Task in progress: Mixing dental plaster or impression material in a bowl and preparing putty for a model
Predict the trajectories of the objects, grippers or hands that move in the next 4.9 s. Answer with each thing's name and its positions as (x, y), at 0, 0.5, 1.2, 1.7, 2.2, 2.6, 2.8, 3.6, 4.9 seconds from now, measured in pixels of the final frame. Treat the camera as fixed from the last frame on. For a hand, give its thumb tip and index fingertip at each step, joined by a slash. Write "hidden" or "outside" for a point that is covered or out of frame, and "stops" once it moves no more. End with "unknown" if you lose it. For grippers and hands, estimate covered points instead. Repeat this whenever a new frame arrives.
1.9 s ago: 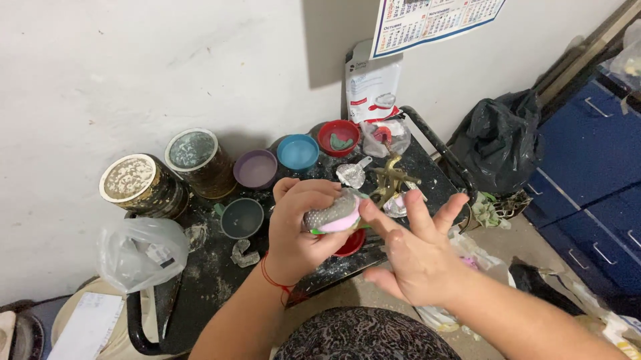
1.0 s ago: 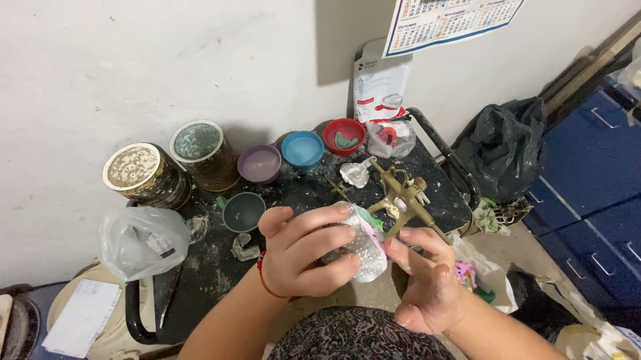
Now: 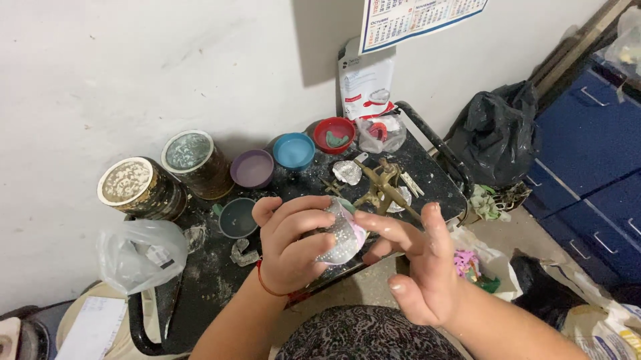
brass articulator with dental cast and pink-filled impression tray: (342, 233) (330, 223) (346, 211) (337, 198) (348, 202) (350, 201) (344, 194) (353, 193) (366, 178)
left hand: (320, 244)/(333, 240) (331, 218)/(318, 231) (354, 232)/(325, 197) (334, 214)/(325, 188) (355, 231)/(330, 187) (363, 227)/(338, 182) (354, 221)/(329, 178) (346, 202)/(346, 175) (350, 198)/(338, 155)
right hand: (398, 281)/(431, 208) (396, 273)/(432, 231) (376, 307)/(424, 213) (331, 293)/(372, 206) (393, 273)/(438, 187) (377, 283)/(426, 206) (374, 285)/(424, 214) (329, 279)/(386, 197) (359, 275)/(332, 225)

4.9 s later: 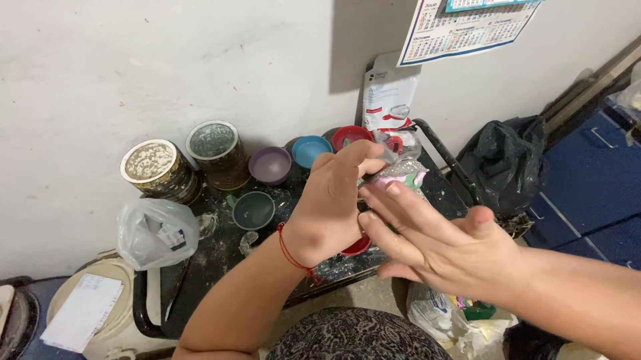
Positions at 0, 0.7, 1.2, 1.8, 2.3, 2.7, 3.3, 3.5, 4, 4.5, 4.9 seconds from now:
brass articulator with dental cast and pink-filled impression tray: (399, 178) (403, 191) (397, 194) (401, 209) (395, 195) (392, 187) (387, 191) (394, 200) (395, 212) (390, 199) (387, 190)
left hand: (378, 197)/(377, 153) (393, 219)/(385, 166) (392, 223)/(369, 172) (395, 239)/(373, 186) (395, 227)/(358, 174) (394, 202)/(373, 180) (387, 218)/(358, 178) (391, 231)/(364, 181) (393, 243)/(368, 185) (388, 231)/(355, 179) (392, 215)/(370, 183)
right hand: (380, 272)/(365, 217) (388, 270)/(409, 218) (443, 310)/(431, 226) (450, 312)/(470, 242) (453, 309)/(522, 217) (381, 293)/(467, 207) (413, 295)/(449, 246) (418, 288)/(437, 256) (429, 313)/(470, 251) (449, 290)/(535, 234) (383, 294)/(435, 211)

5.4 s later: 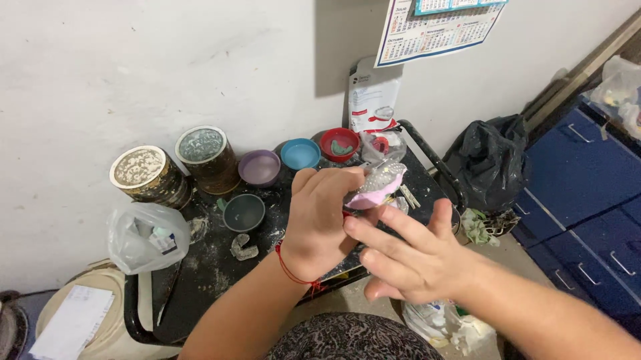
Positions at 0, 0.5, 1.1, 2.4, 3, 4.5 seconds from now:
brass articulator with dental cast and pink-filled impression tray: (377, 186) (375, 183) (379, 189) (439, 197) (416, 175) (391, 166)
left hand: (373, 204)/(356, 182) (370, 214)/(350, 170) (384, 213)/(362, 183) (401, 195)/(433, 175) (390, 208)/(377, 196) (385, 194)/(380, 183)
right hand: (371, 300)/(368, 254) (392, 260)/(376, 222) (418, 266)/(417, 210) (414, 217)/(399, 190) (428, 210)/(406, 204) (384, 241)/(412, 190)

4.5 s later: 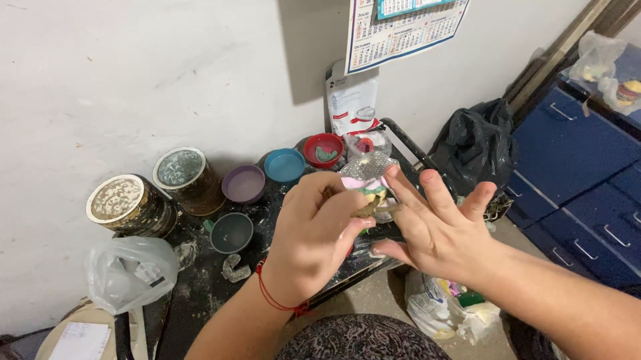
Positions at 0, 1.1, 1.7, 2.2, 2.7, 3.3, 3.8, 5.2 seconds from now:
brass articulator with dental cast and pink-filled impression tray: (368, 180) (381, 195) (380, 201) (388, 209) (381, 208) (381, 206) (377, 207) (373, 199)
left hand: (365, 209)/(357, 200) (349, 242)/(368, 260) (349, 234)/(363, 259) (349, 233)/(367, 260) (350, 236)/(367, 259) (349, 238)/(369, 257) (343, 246)/(363, 265) (364, 227)/(367, 238)
right hand: (372, 253)/(395, 197) (438, 291)/(442, 244) (524, 317)/(502, 272) (492, 292)/(472, 260) (482, 223)/(452, 205) (469, 234)/(451, 202) (474, 315)/(410, 220) (406, 296)/(379, 244)

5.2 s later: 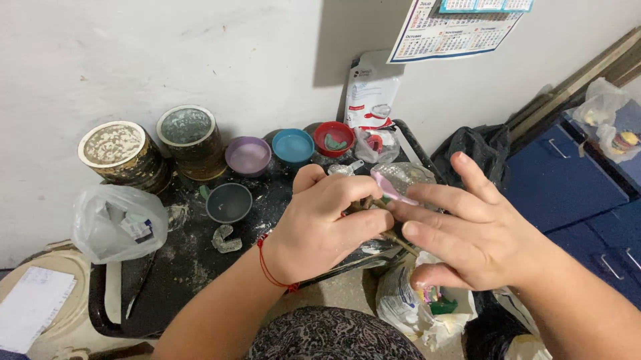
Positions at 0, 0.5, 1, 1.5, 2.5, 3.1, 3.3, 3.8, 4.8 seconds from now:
brass articulator with dental cast and pink-filled impression tray: (401, 186) (394, 184) (402, 187) (391, 179) (398, 172) (384, 174) (338, 184) (230, 263) (281, 204)
left hand: (386, 212)/(387, 223) (375, 207)/(376, 228) (365, 212)/(377, 236) (364, 206)/(364, 213) (356, 202)/(344, 187) (341, 201)/(330, 186) (308, 223)/(290, 209) (239, 296)/(240, 293) (275, 226)/(277, 228)
right hand: (419, 284)/(407, 228) (523, 243)/(481, 151) (490, 249)/(453, 155) (499, 253)/(548, 169) (378, 263)/(395, 204) (486, 266)/(505, 236) (434, 226)/(447, 204) (346, 266)/(341, 241) (342, 256)/(337, 245)

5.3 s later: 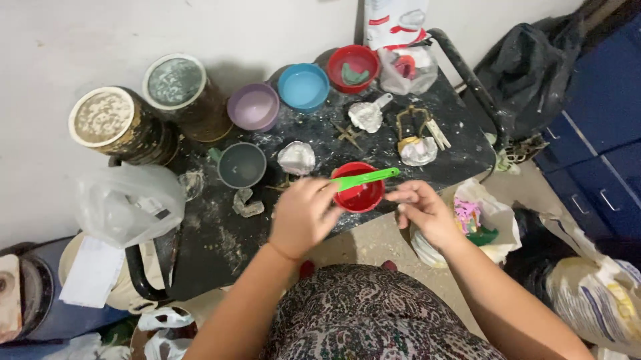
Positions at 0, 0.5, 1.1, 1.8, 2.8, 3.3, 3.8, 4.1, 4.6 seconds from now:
red rubber mixing bowl: (357, 188) (368, 187) (354, 184) (364, 183) (368, 179) (364, 183) (355, 179) (357, 189) (427, 213)
green plastic spatula: (363, 179) (363, 179) (371, 166) (368, 194) (380, 190) (416, 177) (393, 160) (387, 173) (460, 234)
left hand: (337, 209)/(337, 181) (374, 210)/(375, 154) (320, 187)/(293, 159) (371, 205)/(361, 150) (377, 200)/(366, 147) (387, 209)/(354, 148) (347, 201)/(336, 185) (328, 176)/(341, 161) (409, 174)/(436, 182)
right hand: (401, 207)/(399, 187) (406, 218)/(403, 197) (391, 192)/(384, 183) (396, 212)/(378, 194) (393, 197)/(397, 208) (435, 195)/(435, 206) (387, 182)/(385, 182) (397, 198)/(398, 192) (475, 254)/(470, 242)

